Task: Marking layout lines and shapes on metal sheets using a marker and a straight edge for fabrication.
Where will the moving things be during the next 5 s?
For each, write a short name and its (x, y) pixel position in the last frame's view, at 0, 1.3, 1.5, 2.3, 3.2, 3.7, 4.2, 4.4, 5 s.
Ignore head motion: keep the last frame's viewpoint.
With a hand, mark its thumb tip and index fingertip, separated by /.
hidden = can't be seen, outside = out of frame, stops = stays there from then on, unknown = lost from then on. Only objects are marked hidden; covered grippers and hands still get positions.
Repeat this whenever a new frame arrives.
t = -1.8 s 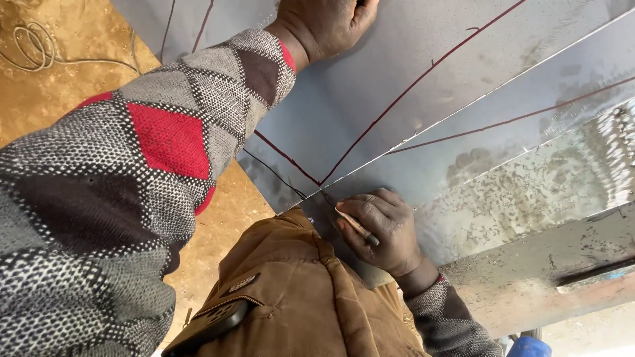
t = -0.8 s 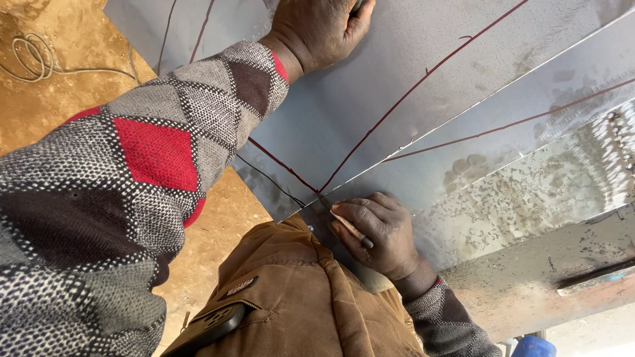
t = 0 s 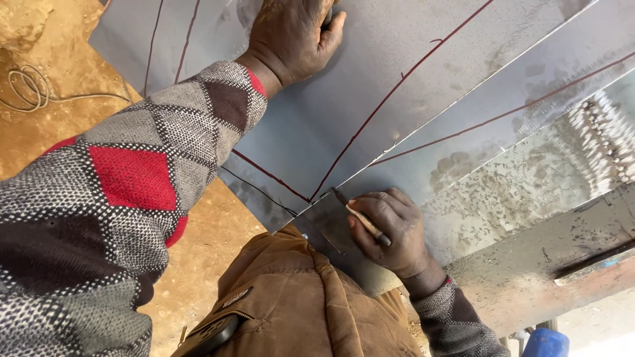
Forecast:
black and white marker: (362, 218) (389, 203) (393, 200) (424, 174) (473, 140) (579, 91) outside outside outside
left hand: (337, 15)/(325, 18) (336, 16)/(334, 6) (337, 17)/(335, 5) (337, 16)/(335, 3) (339, 18)/(336, 6) stops
right hand: (351, 213)/(351, 206) (379, 197)/(378, 191) (383, 192)/(382, 187) (415, 168)/(414, 161) (459, 133)/(468, 122) (570, 80)/(577, 66) outside outside (634, 0)/outside

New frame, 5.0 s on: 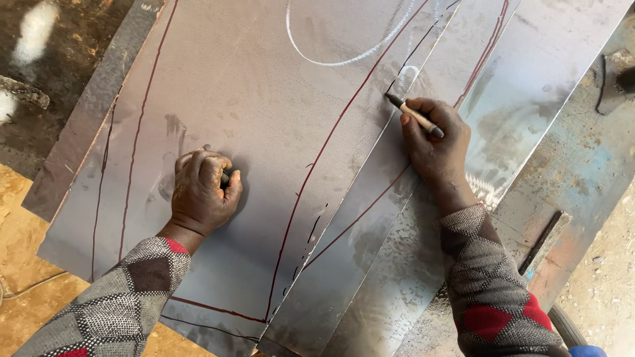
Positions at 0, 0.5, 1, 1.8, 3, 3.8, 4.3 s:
black and white marker: (415, 116) (399, 140) (385, 166) (381, 166) (351, 219) (337, 246) (329, 259)
right hand: (404, 113)/(410, 102) (387, 138)/(393, 127) (374, 164)/(378, 154) (370, 167)/(376, 155) (339, 218)/(340, 205) (330, 244)/(327, 236) (320, 258)/(320, 250)

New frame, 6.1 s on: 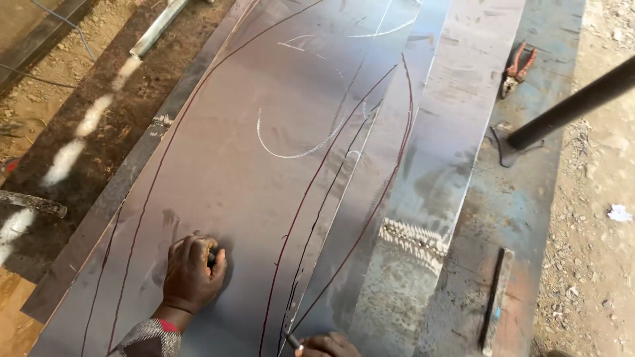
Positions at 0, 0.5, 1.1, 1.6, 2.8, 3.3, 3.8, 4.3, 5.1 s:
black and white marker: (295, 343) (310, 338) outside outside outside outside outside outside (217, 172)
metal sheet with red outline and white curved marks: (273, 164) (273, 164) (273, 164) (253, 176) (281, 231) (273, 241) (284, 248) (241, 311) (235, 77)
left hand: (218, 254)/(212, 246) (208, 281)/(200, 280) outside outside outside outside outside outside (130, 127)/(125, 120)
right hand: outside/(293, 347) outside/(296, 351) outside outside outside outside outside outside (209, 171)/(218, 166)

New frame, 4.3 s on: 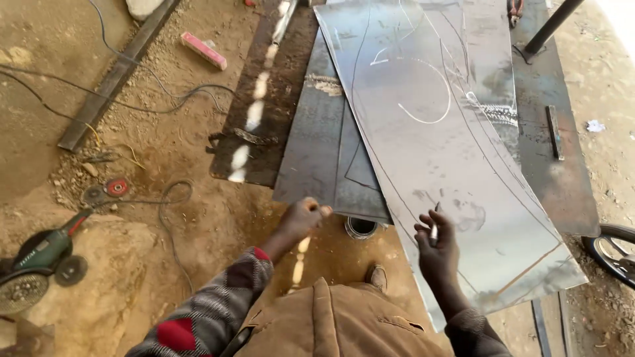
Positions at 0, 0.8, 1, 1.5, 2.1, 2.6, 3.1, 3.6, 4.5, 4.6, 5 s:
black and white marker: (435, 226) (391, 75) (393, 21) outside outside outside outside outside (369, 5) (369, 6) (368, 11)
metal sheet with red outline and white curved marks: (434, 139) (375, 31) stops
left hand: (332, 213)/(323, 222) (305, 79)/(298, 77) stops
right hand: (420, 230)/(432, 211) (389, 74)/(388, 75) (390, 18)/(391, 22) outside outside outside outside outside (368, 5)/(366, 3) (368, 6)/(366, 5) (368, 11)/(365, 10)

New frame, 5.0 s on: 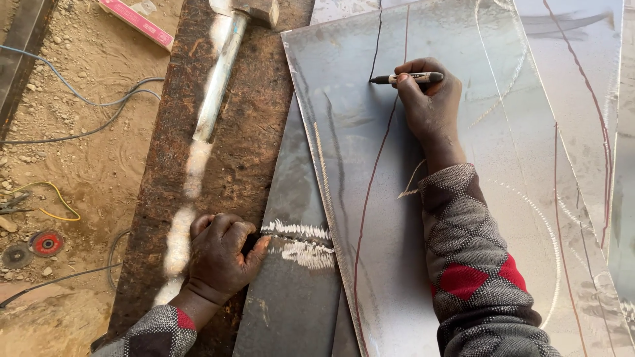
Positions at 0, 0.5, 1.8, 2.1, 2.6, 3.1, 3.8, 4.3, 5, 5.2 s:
black and white marker: (406, 78) (403, 92) (397, 123) (394, 128) (387, 159) (385, 169) (382, 169) (378, 189) (375, 192) (373, 205)
right hand: (404, 78)/(398, 74) (402, 91)/(396, 87) (391, 122)/(386, 116) (388, 125)/(385, 120) (381, 156)/(377, 150) (377, 166)/(374, 161) (374, 169)/(373, 158) (370, 186)/(368, 177) (368, 188)/(369, 178) (367, 202)/(366, 192)

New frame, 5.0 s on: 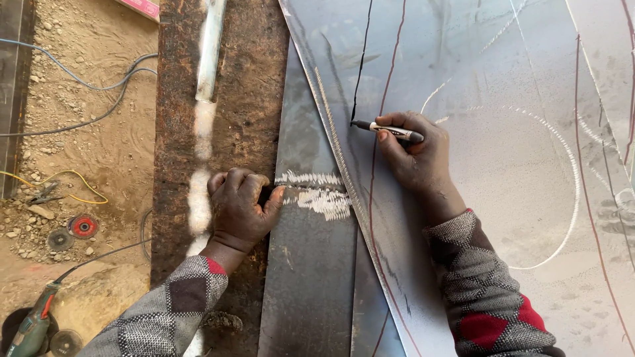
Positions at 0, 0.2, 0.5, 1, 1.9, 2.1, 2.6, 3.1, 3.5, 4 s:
black and white marker: (387, 131) (386, 144) (383, 164) (384, 172) (383, 191) (387, 195) (389, 193) (399, 187) (475, 350) outside
left hand: (281, 187)/(266, 184) (281, 186)/(267, 184) (281, 187)/(268, 185) (282, 188)/(269, 186) (281, 187)/(268, 186) (282, 188)/(270, 186) (283, 187)/(267, 185) (282, 186)/(269, 186) (283, 188)/(268, 192) outside
right hand: (379, 127)/(379, 117) (380, 142)/(378, 132) (376, 162)/(373, 152) (375, 170)/(374, 161) (374, 189)/(372, 181) (375, 192)/(374, 186) (380, 195)/(376, 191) (395, 190)/(389, 184) (469, 353)/(467, 337) outside

